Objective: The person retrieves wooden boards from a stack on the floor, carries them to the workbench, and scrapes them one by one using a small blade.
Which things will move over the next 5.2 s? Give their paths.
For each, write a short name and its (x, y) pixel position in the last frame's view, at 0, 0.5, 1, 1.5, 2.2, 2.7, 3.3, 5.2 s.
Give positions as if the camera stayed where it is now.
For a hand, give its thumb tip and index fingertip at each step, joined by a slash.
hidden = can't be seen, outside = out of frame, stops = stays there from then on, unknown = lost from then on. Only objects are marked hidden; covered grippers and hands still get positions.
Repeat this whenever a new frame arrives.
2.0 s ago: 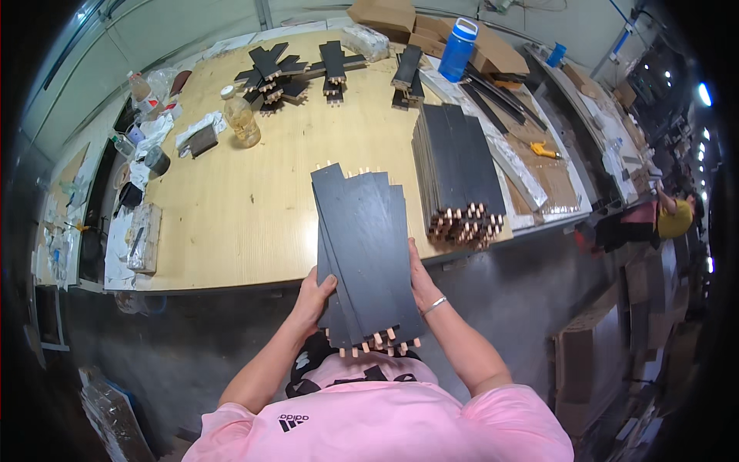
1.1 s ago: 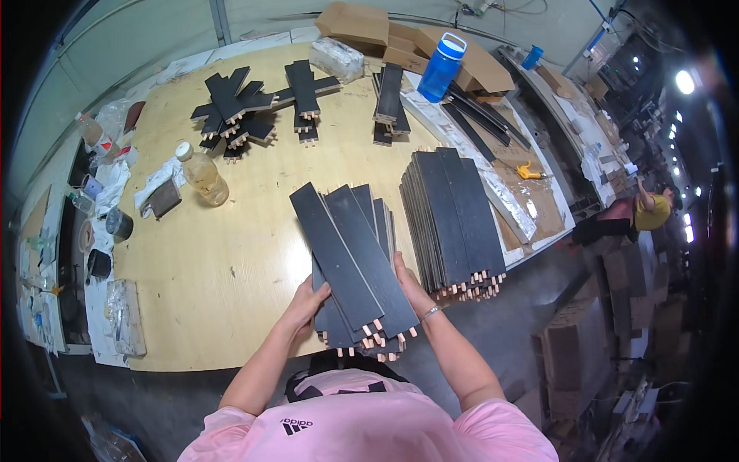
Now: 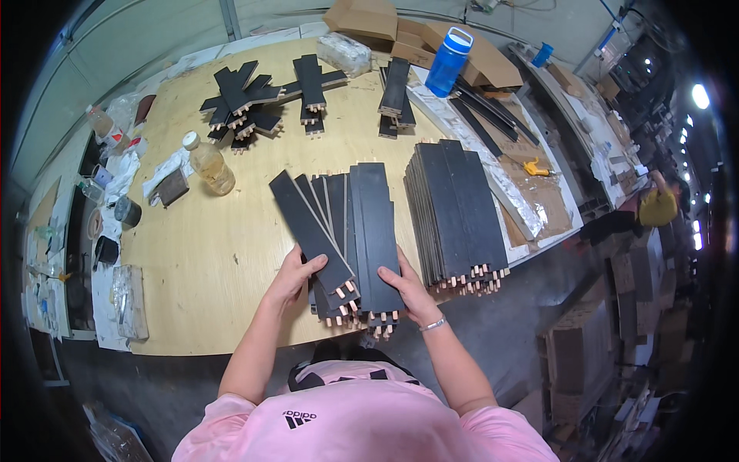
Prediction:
black board with dowels: hidden hidden hidden hidden hidden (233, 259) (233, 251) (251, 294)
small metal blade: hidden hidden hidden hidden hidden (127, 301) (144, 312) hidden
left hand: (328, 258)/(321, 238) (345, 272)/(327, 225) (350, 266)/(325, 221) (313, 259)/(306, 231) (321, 260)/(317, 242) (158, 284)/(145, 278) (153, 318)/(149, 312) (254, 275)/(254, 274)
right hand: (381, 266)/(390, 247) (373, 268)/(391, 239) (383, 259)/(389, 243) (394, 258)/(391, 247) (407, 256)/(398, 245) (355, 341)/(351, 324) (224, 289)/(232, 265) (290, 343)/(298, 333)

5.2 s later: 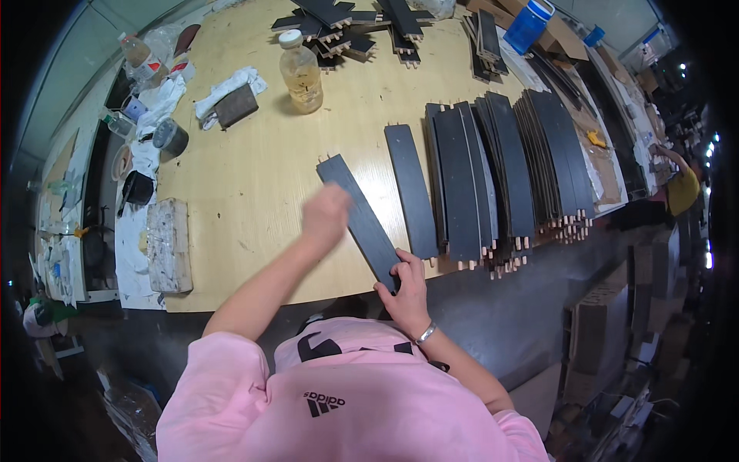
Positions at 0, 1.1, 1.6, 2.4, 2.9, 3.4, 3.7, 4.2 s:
black board with dowels: (361, 224) (346, 213) (337, 218) stops
left hand: (343, 207)/(344, 206) (325, 200)/(326, 195) (318, 215)/(319, 206) (320, 200)/(319, 198) (322, 204)/(319, 203) (325, 210)/(321, 209) (326, 209)/(320, 208) (323, 201)/(318, 201)
right hand: (381, 287)/(397, 274) (357, 256)/(378, 224) (355, 261)/(373, 229) (355, 257)/(370, 229) (369, 247)/(373, 232) stops

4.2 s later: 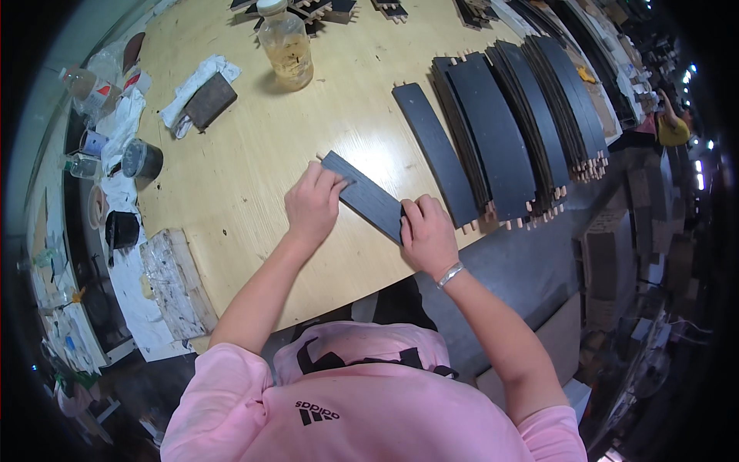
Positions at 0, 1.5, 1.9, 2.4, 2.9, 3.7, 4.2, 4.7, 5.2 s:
black board with dowels: (367, 199) (370, 196) (359, 206) (378, 211) stops
small metal blade: (346, 182) (352, 178) (324, 171) (334, 262) (379, 256) (374, 253) (365, 250) (346, 235) (347, 235)
left hand: (341, 184)/(336, 185) (346, 175)/(339, 178) (318, 167)/(316, 164) (331, 264)/(328, 263) (379, 254)/(368, 254) (374, 253)/(364, 253) (358, 251)/(350, 253) (337, 234)/(331, 240) (337, 235)/(332, 239)
right hand: (405, 222)/(406, 209) (405, 219)/(409, 209) (390, 245)/(401, 208) (372, 192)/(357, 176) (368, 180)/(352, 166) (365, 181)/(349, 165) (365, 182)/(352, 165) (375, 288)/(389, 254) (377, 280)/(401, 244)

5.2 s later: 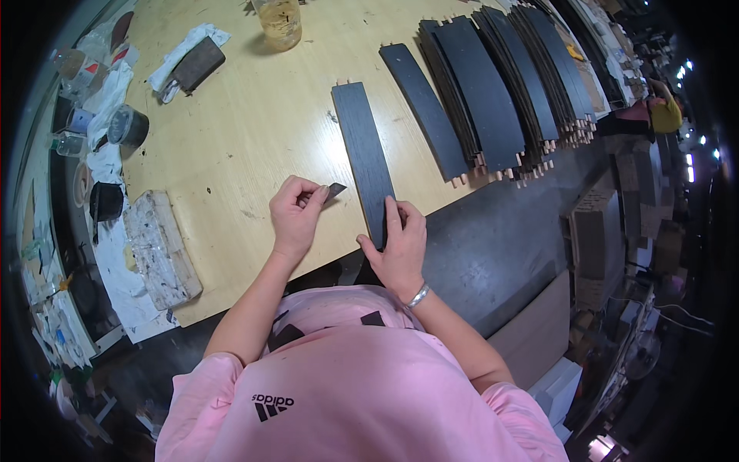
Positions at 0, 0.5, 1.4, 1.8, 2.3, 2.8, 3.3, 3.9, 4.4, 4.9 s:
black board with dowels: (368, 164) (379, 168) (376, 164) (385, 171) (380, 174) (379, 171) (380, 173) (375, 176) (384, 191) (387, 192)
small metal blade: (334, 191) (375, 214) (381, 210) (352, 187) (358, 191) (346, 188) (363, 118) (385, 170) (363, 185) (390, 216)
left hand: (324, 190)/(318, 195) (369, 207)/(362, 204) (376, 202)/(364, 201) (344, 182)/(337, 188) (350, 186)/(343, 190) (353, 179)/(356, 181) (355, 123)/(360, 118) (383, 187)/(384, 185) (353, 197)/(355, 191) (378, 218)/(381, 213)
right hand: (366, 239)/(391, 198) (385, 243)/(417, 213) (382, 236)/(408, 209) (398, 245)/(421, 222) (397, 220)/(408, 240) (396, 239)/(392, 237) (398, 248)/(397, 251) (410, 269)/(408, 256) (381, 254)/(409, 227) (413, 227)/(403, 234)

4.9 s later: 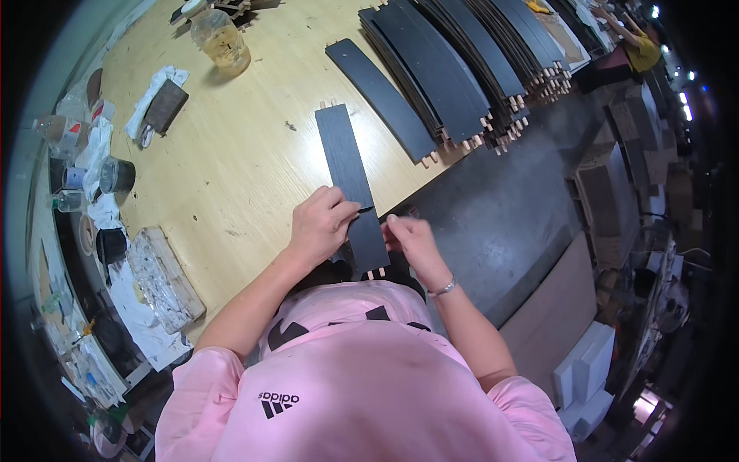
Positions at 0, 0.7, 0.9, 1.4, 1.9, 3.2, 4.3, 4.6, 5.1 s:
black board with dowels: (352, 187) (341, 178) (341, 175) (340, 178) (339, 178) (336, 144) (332, 146) stops
small metal blade: (363, 210) (368, 217) (380, 271) (351, 247) (321, 220) (388, 194) (372, 217) (372, 206) (364, 218)
left hand: (352, 214)/(353, 209) (361, 234)/(361, 229) (368, 270)/(370, 269) (357, 252)/(360, 251) (314, 230)/(314, 226) (379, 196)/(381, 189) (367, 216)/(365, 212) (370, 205)/(366, 203) (361, 215)/(355, 213)
right hand: (391, 216)/(384, 226) (329, 158)/(314, 131) (329, 157)/(315, 131) (329, 156)/(315, 130) (371, 208)/(389, 213) (397, 160)/(400, 158) (358, 168)/(369, 159) (358, 168)/(369, 160) (355, 175)/(369, 168)

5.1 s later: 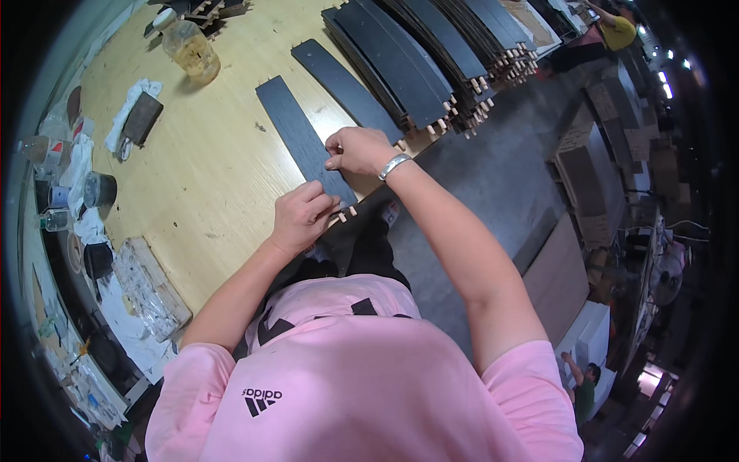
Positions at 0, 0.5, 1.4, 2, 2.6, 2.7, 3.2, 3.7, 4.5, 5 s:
black board with dowels: (305, 143) (306, 141) (306, 143) (306, 144) (321, 167) (328, 172) (343, 174) (339, 172) (288, 205) (189, 246)
small metal blade: (339, 209) (340, 205) (343, 208) (305, 206) (280, 187) (273, 183) (300, 117) (381, 213) (332, 213) (234, 229)
left hand: (337, 207)/(331, 205) (337, 211)/(333, 207) (341, 212)/(336, 205) (299, 209)/(297, 208) (283, 197)/(283, 195) (279, 195)/(279, 190) (297, 129)/(296, 126) (375, 217)/(375, 217) (327, 219)/(325, 216) (237, 238)/(231, 235)
right hand: (329, 168)/(342, 160) (301, 144)/(290, 116) (303, 144)/(290, 118) (306, 146)/(301, 113) (363, 238)/(358, 209) (381, 224)/(364, 210) (394, 211)/(369, 221) (413, 180)/(371, 205) (349, 248)/(341, 249) (351, 143)/(355, 109)

